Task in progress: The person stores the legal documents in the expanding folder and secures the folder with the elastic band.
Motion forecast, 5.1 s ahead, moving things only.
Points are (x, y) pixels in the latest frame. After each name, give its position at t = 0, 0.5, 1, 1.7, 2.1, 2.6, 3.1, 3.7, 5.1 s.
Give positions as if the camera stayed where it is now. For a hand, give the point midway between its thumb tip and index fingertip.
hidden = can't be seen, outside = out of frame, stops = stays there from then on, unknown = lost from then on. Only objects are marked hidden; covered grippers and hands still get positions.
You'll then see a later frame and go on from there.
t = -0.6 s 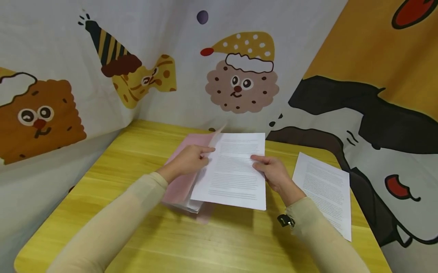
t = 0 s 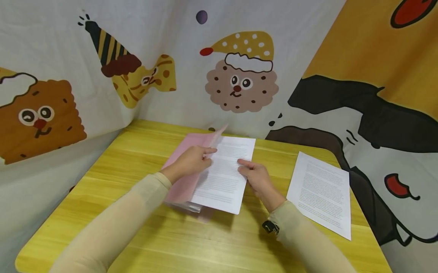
printed white document: (222, 173) (212, 176) (207, 178) (207, 176) (207, 176) (207, 176) (198, 161) (198, 162) (199, 164)
printed white document: (322, 193) (322, 193) (322, 193) (322, 193) (326, 193) (328, 193) (315, 185) (285, 166) (244, 180)
left hand: (215, 155) (215, 155) (215, 156) (213, 155) (213, 154) (210, 152) (200, 139) (198, 139) (201, 140)
right hand: (239, 164) (218, 162) (216, 166) (260, 162) unknown

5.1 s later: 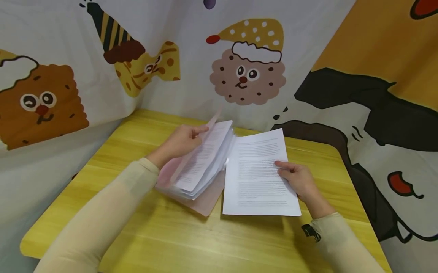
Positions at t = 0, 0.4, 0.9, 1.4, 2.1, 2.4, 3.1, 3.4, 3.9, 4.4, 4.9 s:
pink expanding folder: (197, 168) (198, 168) (198, 169) (198, 169) (196, 168) (196, 168) (204, 168) (204, 168) (208, 170) (217, 169) (215, 173)
printed white document: (203, 157) (204, 158) (205, 159) (204, 159) (204, 159) (205, 159) (213, 160) (214, 160) (220, 165) hidden hidden
printed white document: (259, 174) (256, 179) (248, 179) (248, 181) (240, 183) (237, 182) (232, 180) (231, 180) hidden hidden hidden
left hand: (206, 133) (207, 134) (209, 134) (209, 135) (210, 134) (210, 134) (215, 135) (215, 135) (223, 140) (234, 154) (221, 173)
right hand: (277, 167) (272, 169) (265, 170) (265, 173) (257, 178) (257, 177) (240, 168) (239, 168) (238, 167) (272, 164) (270, 166)

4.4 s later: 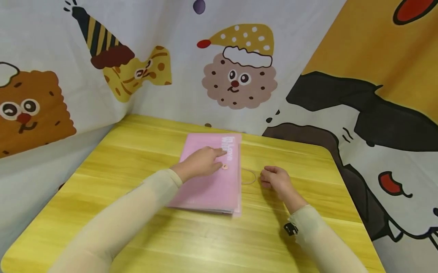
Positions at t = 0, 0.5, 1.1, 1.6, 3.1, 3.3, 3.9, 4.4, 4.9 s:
thin elastic band loop: (249, 177) (249, 177) (251, 180) (250, 180) (249, 180) (248, 180) (244, 174) (241, 173) (233, 172)
left hand: (226, 158) (214, 178) unknown
right hand: (265, 168) (264, 170) (263, 171) (262, 173) (258, 171) (257, 169) (248, 169) (242, 169) (233, 172)

